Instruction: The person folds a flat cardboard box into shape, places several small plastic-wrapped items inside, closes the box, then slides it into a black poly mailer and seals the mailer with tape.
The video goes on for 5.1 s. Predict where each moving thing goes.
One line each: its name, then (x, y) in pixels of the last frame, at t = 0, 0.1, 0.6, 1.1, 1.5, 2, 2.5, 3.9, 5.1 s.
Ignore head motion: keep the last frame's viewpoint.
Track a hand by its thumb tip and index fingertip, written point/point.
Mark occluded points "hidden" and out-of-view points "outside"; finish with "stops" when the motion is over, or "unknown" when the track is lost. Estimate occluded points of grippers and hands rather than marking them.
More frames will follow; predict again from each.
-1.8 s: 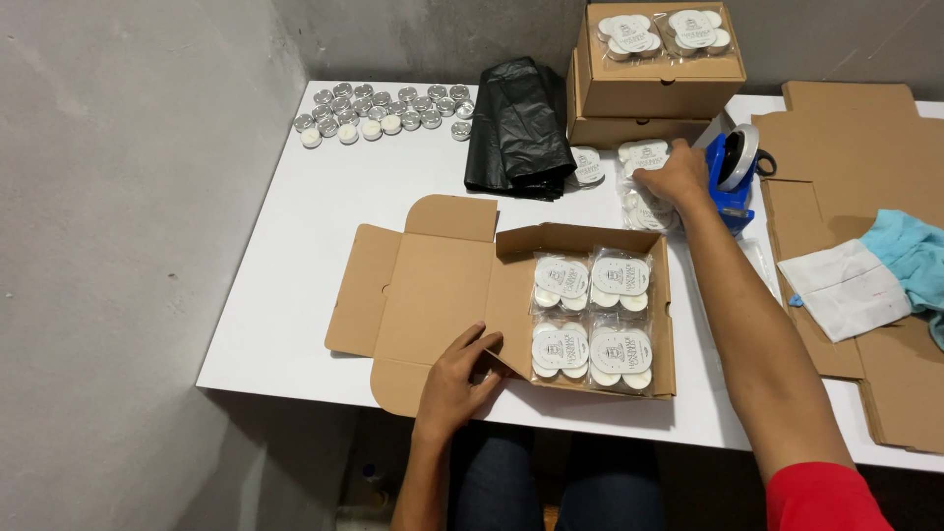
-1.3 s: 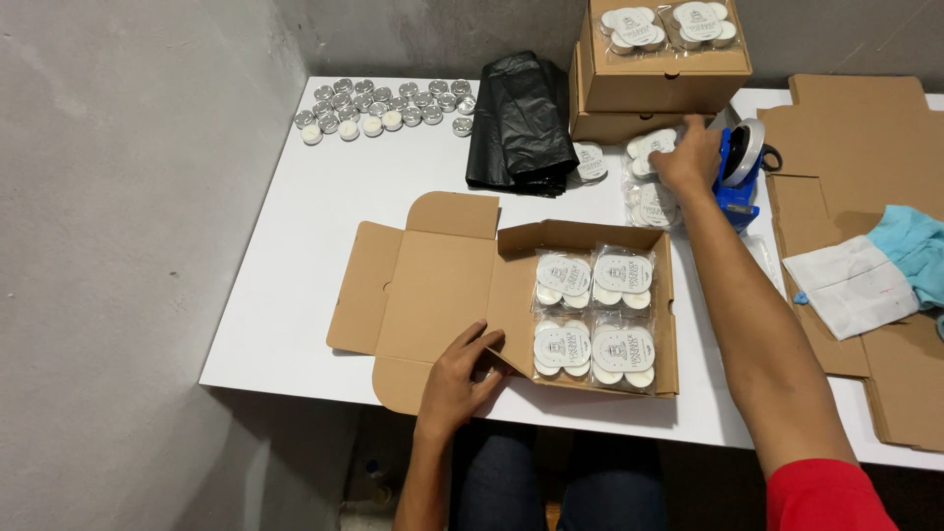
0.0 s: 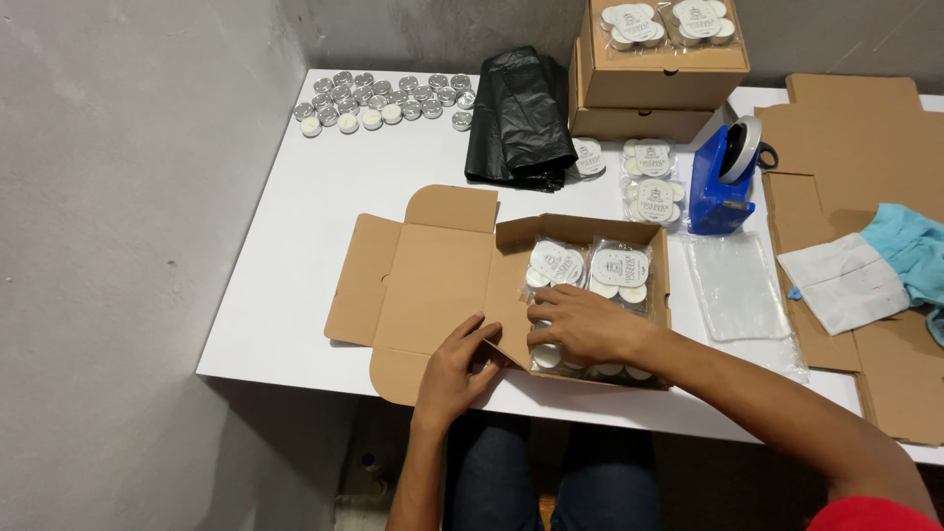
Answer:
plastic-wrapped tealight pack: (652, 199) (652, 199) (652, 199) (652, 199) (648, 197) (612, 213) (560, 342) stops
plastic-wrapped tealight pack: hidden hidden hidden hidden hidden hidden (649, 203) (651, 167) (622, 362)
right hand: (560, 339)/(535, 344) (554, 338)/(534, 343) (544, 298)/(539, 296) (658, 177)/(680, 161) (647, 185)/(667, 164) (610, 203)/(608, 185) (539, 340)/(532, 336) (663, 156)/(673, 133) (555, 257)/(527, 248)

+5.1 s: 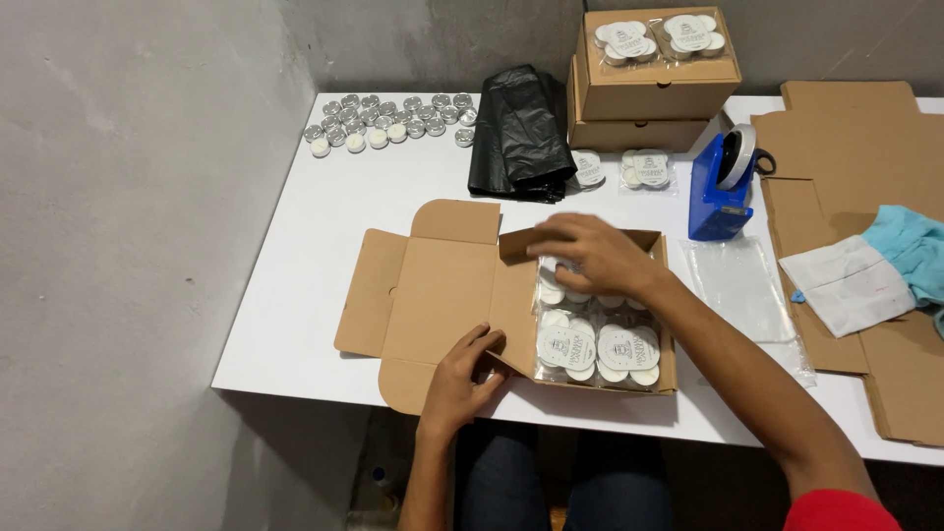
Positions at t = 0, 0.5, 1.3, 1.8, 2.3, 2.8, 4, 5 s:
brown cardboard box: (580, 313) (576, 325) (537, 380) (529, 400) (533, 381) (561, 330) (574, 293) (582, 279)
plastic-wrapped tealight pack: (562, 274) (562, 274) (554, 344) (549, 363) (561, 350) (590, 311) (615, 265) (626, 249)
plastic-wrapped tealight pack: (565, 345) (565, 345) (492, 386) (490, 410) (493, 379) (525, 310) (552, 257) (565, 247)
plastic-wrapped tealight pack: (627, 353) (627, 353) (527, 449) (530, 477) (520, 444) (526, 370) (549, 309) (563, 296)
left hand: (501, 376)/(500, 336) (557, 437)/(516, 400) (521, 506)/(455, 408) (530, 500)/(449, 422) (533, 497)/(453, 392) (502, 433)/(483, 296) (501, 264)/(514, 228) (508, 246)/(510, 226)
right hand: (559, 267)/(531, 258) (620, 254)/(600, 243) (623, 365)/(581, 308) (568, 331)/(562, 320) (586, 317)/(573, 299) (629, 288)/(612, 288) (639, 251)/(630, 245) (657, 225)/(653, 225)

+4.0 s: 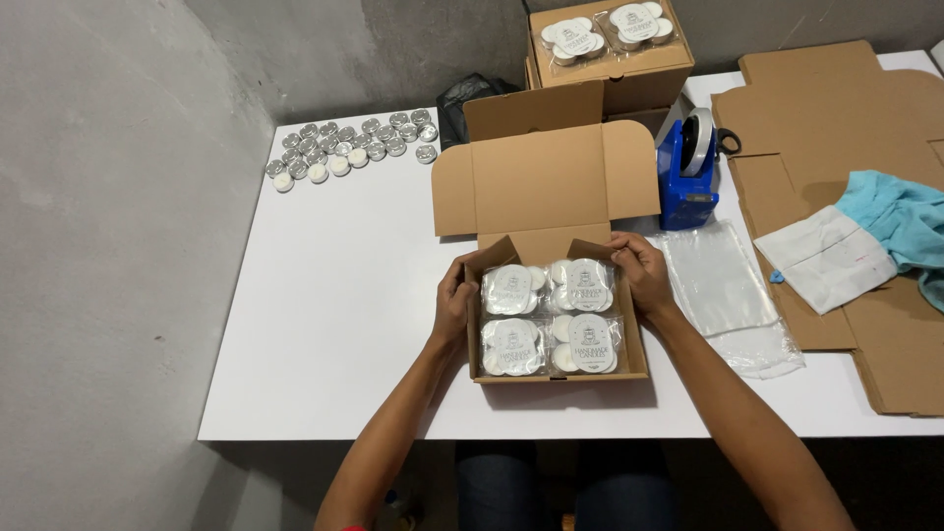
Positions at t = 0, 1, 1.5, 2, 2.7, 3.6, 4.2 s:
brown cardboard box: (553, 307) (560, 291) (561, 291) (566, 274) (564, 273) (563, 269) (560, 276)
left hand: (476, 287)/(484, 249) (481, 268)/(480, 247) (483, 262)/(484, 250) (494, 248)/(493, 235) (490, 262)/(483, 233) (507, 283)/(484, 232) (500, 283)/(484, 243)
right hand: (614, 255)/(604, 250) (629, 227)/(625, 227) (627, 243)/(618, 254) (621, 229)/(620, 227) (626, 252)/(631, 226) (617, 262)/(631, 218) (602, 274)/(628, 228)

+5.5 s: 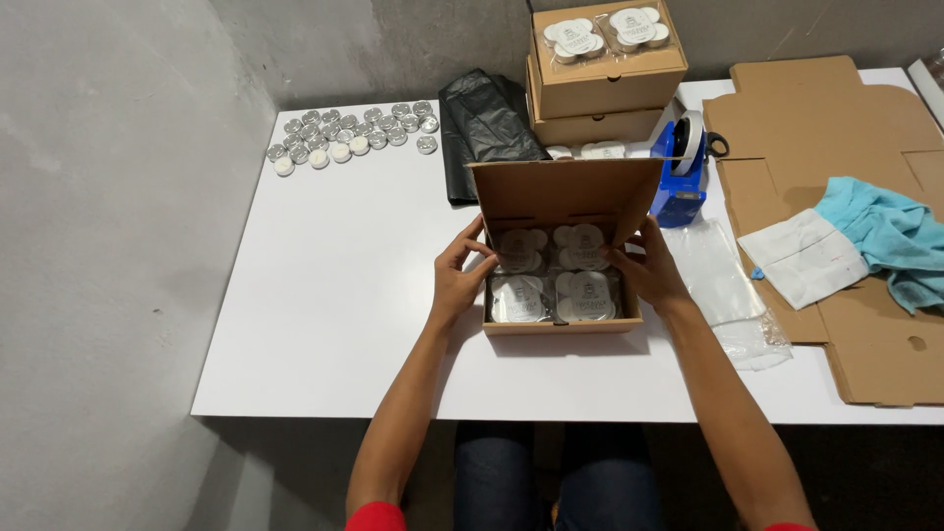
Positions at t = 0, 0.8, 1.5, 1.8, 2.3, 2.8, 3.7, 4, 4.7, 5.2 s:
brown cardboard box: (559, 263) (560, 267) (570, 278) (565, 290) (563, 281) (563, 268) stops
left hand: (501, 258)/(492, 258) (494, 257)/(480, 228) (513, 311)/(488, 242) (506, 349)/(487, 268) (500, 334)/(491, 291) (499, 304)/(486, 273) (521, 337)/(507, 296) (513, 328)/(521, 303) (537, 326)/(546, 303) (520, 335)/(509, 292)
right hand: (599, 250)/(620, 223) (619, 255)/(637, 211) (619, 277)/(630, 221) (626, 343)/(630, 264) (624, 332)/(626, 284) (621, 298)/(629, 261) (604, 335)/(615, 286) (602, 327)/(597, 296) (584, 330)/(567, 308) (601, 337)/(597, 293)

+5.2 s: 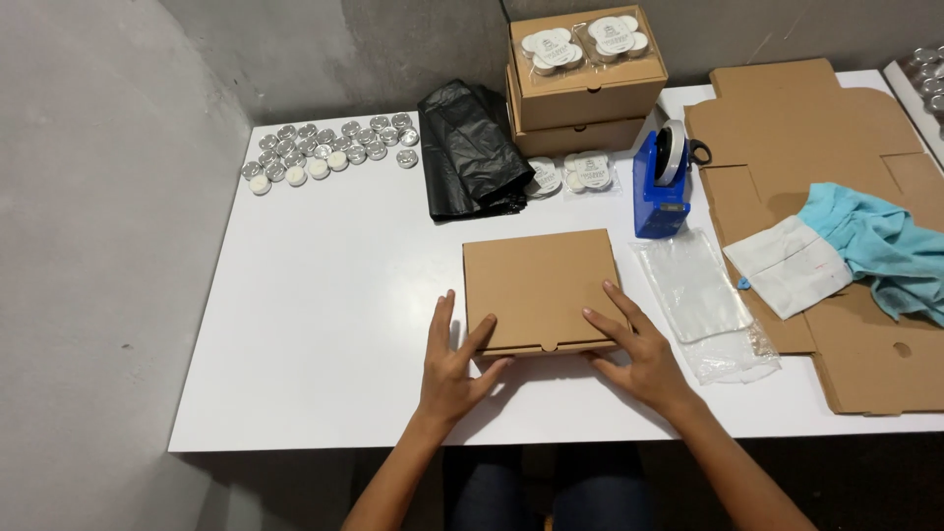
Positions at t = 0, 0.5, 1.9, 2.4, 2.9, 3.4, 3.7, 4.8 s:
brown cardboard box: (543, 292) (534, 311) (612, 289) stops
black poly mailer: (478, 140) (478, 140) (475, 140) (458, 147) (453, 290) (455, 276) (400, 297) (463, 347)
left hand: (507, 358)/(493, 316) (476, 359)/(460, 308) (407, 370)/(399, 346) (406, 372)/(401, 352) (404, 370)/(392, 350) (400, 367)/(383, 344) (306, 378)/(303, 351) (406, 345)/(402, 335)
right hand: (589, 356)/(583, 312) (567, 398)/(571, 331) (517, 167)/(542, 161) (501, 208)/(493, 182) (476, 337)/(501, 296) (492, 306)/(489, 305) (413, 385)/(425, 383) (490, 418)/(484, 360)

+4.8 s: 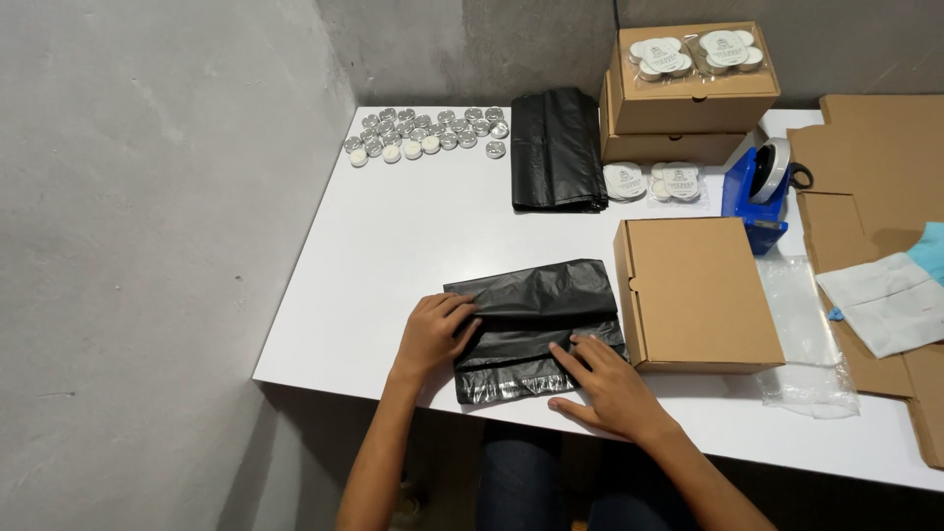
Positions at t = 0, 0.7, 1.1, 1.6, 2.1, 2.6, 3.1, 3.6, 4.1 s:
black poly mailer: (534, 329) (514, 326) (491, 305) (493, 315) (488, 304) (486, 294) (484, 295) (489, 293) (530, 296)
left hand: (478, 319)/(476, 309) (462, 309)/(450, 288) (380, 232)/(375, 235) (516, 388)/(497, 348) (488, 354)/(471, 322) (390, 298)/(382, 284) (376, 282)/(370, 279) (359, 279)/(356, 268) (410, 260)/(402, 244)
right hand: (549, 403)/(551, 346) (550, 422)/(559, 377) (560, 396)/(565, 374) (566, 381)/(567, 353) (555, 367)/(552, 354) (560, 364)/(529, 318) (552, 344)/(546, 323) (571, 306)/(580, 300) (616, 327)/(624, 328)

